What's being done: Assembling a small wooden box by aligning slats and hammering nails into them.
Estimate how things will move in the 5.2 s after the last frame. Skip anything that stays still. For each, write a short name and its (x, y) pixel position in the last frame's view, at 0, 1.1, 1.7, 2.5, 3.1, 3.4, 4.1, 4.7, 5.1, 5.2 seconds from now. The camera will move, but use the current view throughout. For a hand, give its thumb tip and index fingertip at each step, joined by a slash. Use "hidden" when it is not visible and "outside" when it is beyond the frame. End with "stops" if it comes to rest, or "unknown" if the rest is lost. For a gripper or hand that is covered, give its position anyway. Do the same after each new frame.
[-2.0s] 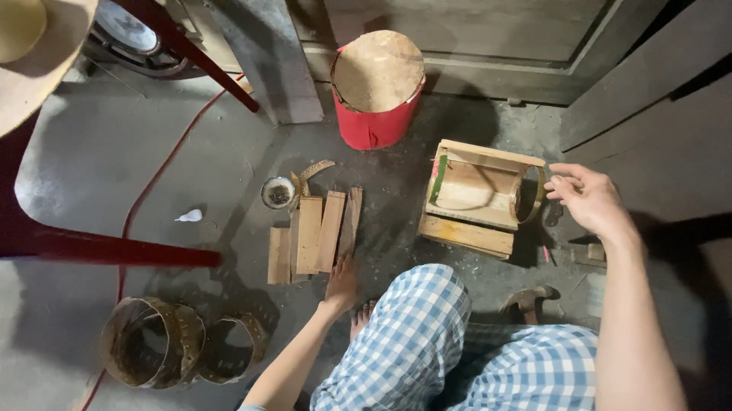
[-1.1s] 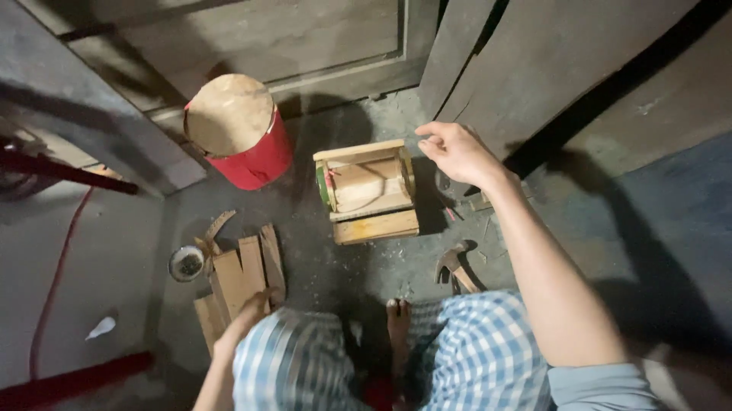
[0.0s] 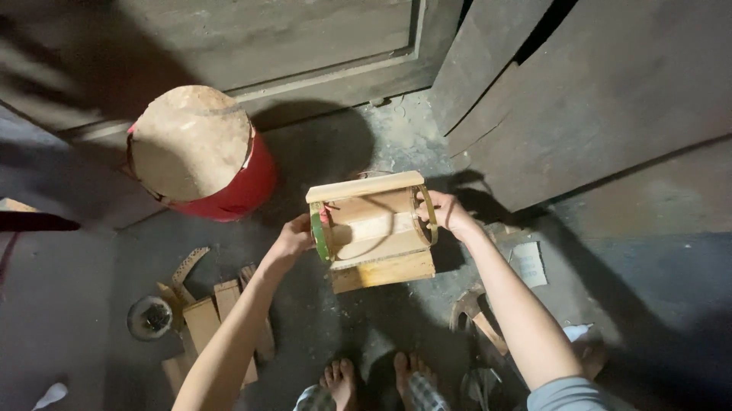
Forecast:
curved wooden slat box with hoops: (369, 220) (381, 225) (382, 225) (380, 225) (381, 223) (385, 220) (377, 220) stops
left hand: (323, 234)/(324, 219) (335, 224)/(331, 220) (333, 229)/(330, 220) (334, 221)/(331, 212) (336, 218)/(331, 212) (333, 220)/(332, 212) (335, 232)/(330, 224) stops
right hand: (416, 212)/(418, 198) (418, 206)/(425, 191) (422, 199)/(421, 190) (422, 197)/(422, 193) (420, 207)/(427, 200) (421, 210)/(429, 205) (418, 220)/(425, 208) stops

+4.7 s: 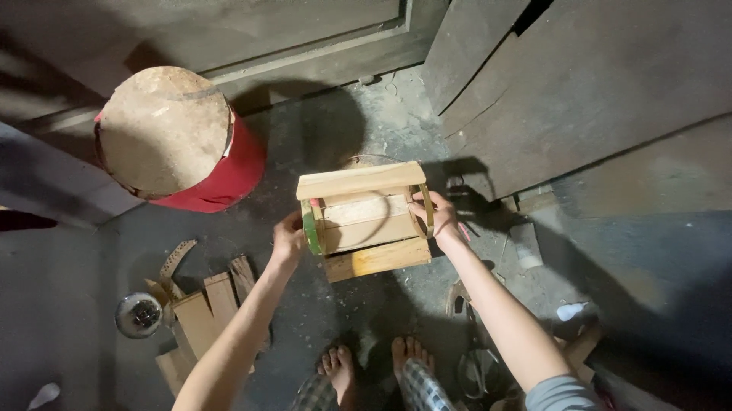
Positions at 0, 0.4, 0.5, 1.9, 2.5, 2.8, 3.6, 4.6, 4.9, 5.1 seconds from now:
claw hammer with wooden handle: (464, 305) (464, 305) (464, 305) (464, 305) (464, 305) (464, 305) (484, 297) (436, 201) stops
left hand: (319, 225)/(313, 216) (322, 224)/(317, 221) (321, 224)/(316, 222) (380, 229)/(390, 220) (379, 228)/(398, 214) (380, 228)/(397, 213) (380, 229)/(394, 209) (382, 229)/(394, 217) (382, 232)/(398, 212) (381, 232)/(398, 210)
right hand: (408, 206)/(415, 197) (407, 206)/(415, 197) (407, 206)/(415, 197) (408, 206)/(414, 197) (412, 208)/(419, 197) (462, 272)/(468, 265) (485, 301)/(490, 289) (437, 220)/(441, 231) (435, 215)/(432, 220) (438, 218)/(435, 220)

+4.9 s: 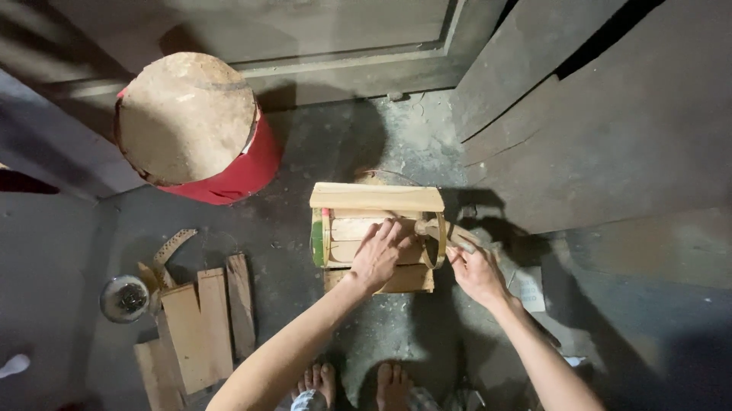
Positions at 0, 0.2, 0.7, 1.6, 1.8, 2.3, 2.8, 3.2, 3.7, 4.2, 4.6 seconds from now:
claw hammer with wooden handle: (456, 236) (459, 233) (463, 239) (470, 323) (468, 328) stops
left hand: (391, 256)/(409, 237) (390, 255)/(410, 236) (392, 254)/(411, 236) (393, 256)/(409, 238) (390, 255)/(406, 240) (395, 259)/(416, 232) (275, 302)/(303, 294) (323, 236)/(320, 220) (329, 239)/(329, 226) (325, 241)/(323, 225) (330, 240)/(324, 220)
right hand: (450, 248)/(445, 253) (451, 251)/(448, 252) (460, 261)/(455, 263) (462, 323)/(470, 303) (447, 248)/(454, 236) (416, 211)/(423, 213) (422, 216)/(426, 213) (426, 211)/(431, 205) (427, 213)/(432, 206) (424, 213)/(426, 211) (427, 215)/(431, 205)

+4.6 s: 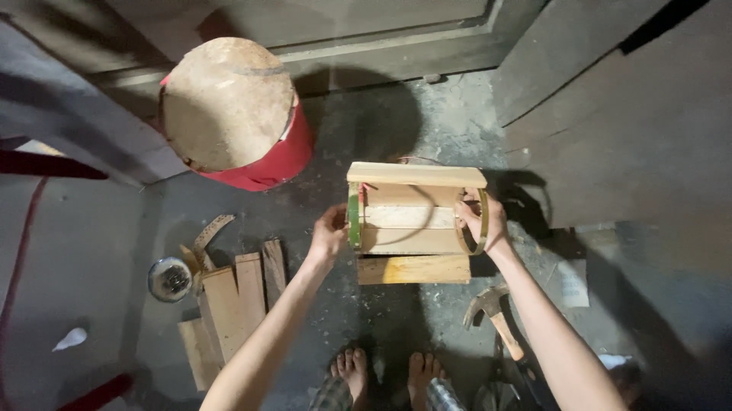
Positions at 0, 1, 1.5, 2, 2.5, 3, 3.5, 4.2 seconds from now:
left hand: (358, 228)/(352, 207) (359, 220)/(355, 199) (355, 216)/(347, 191) (355, 212)/(349, 190) stops
right hand: (458, 205)/(464, 194) (459, 215)/(464, 202) (450, 206)/(456, 203) (450, 210)/(457, 203) (454, 213)/(458, 211) (458, 212)/(459, 209) (459, 210)/(462, 206) (456, 220)/(460, 211)

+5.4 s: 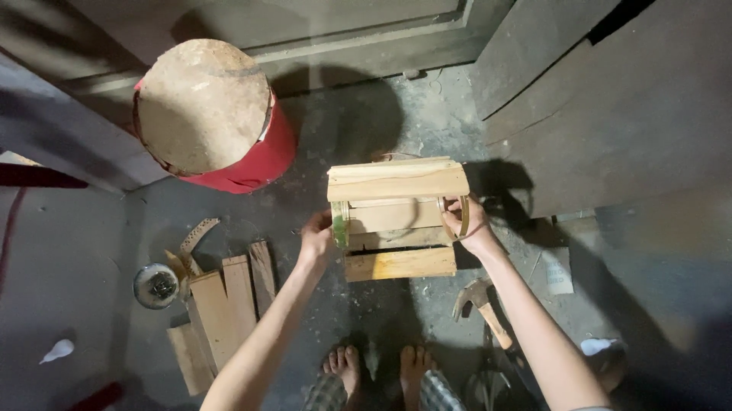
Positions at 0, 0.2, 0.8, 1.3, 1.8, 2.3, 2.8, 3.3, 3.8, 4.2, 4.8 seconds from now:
curved wooden slat box with hoops: (398, 207) (397, 207) (403, 206) (398, 207) (395, 209) (410, 203) stops
small bowl of nails: (156, 287) (156, 287) (156, 287) (156, 287) (156, 287) (156, 287) (158, 291) (160, 278) (164, 273) (132, 296) (129, 297)
left hand: (344, 224)/(338, 211) (344, 223)/(338, 215) (339, 219)/(333, 213) (344, 220)/(333, 195) (342, 221)/(336, 200) (298, 260)/(287, 235) (141, 312)/(134, 314) (145, 297)/(135, 287) (159, 294)/(159, 285) (128, 311)/(106, 319) (125, 301)/(128, 287)

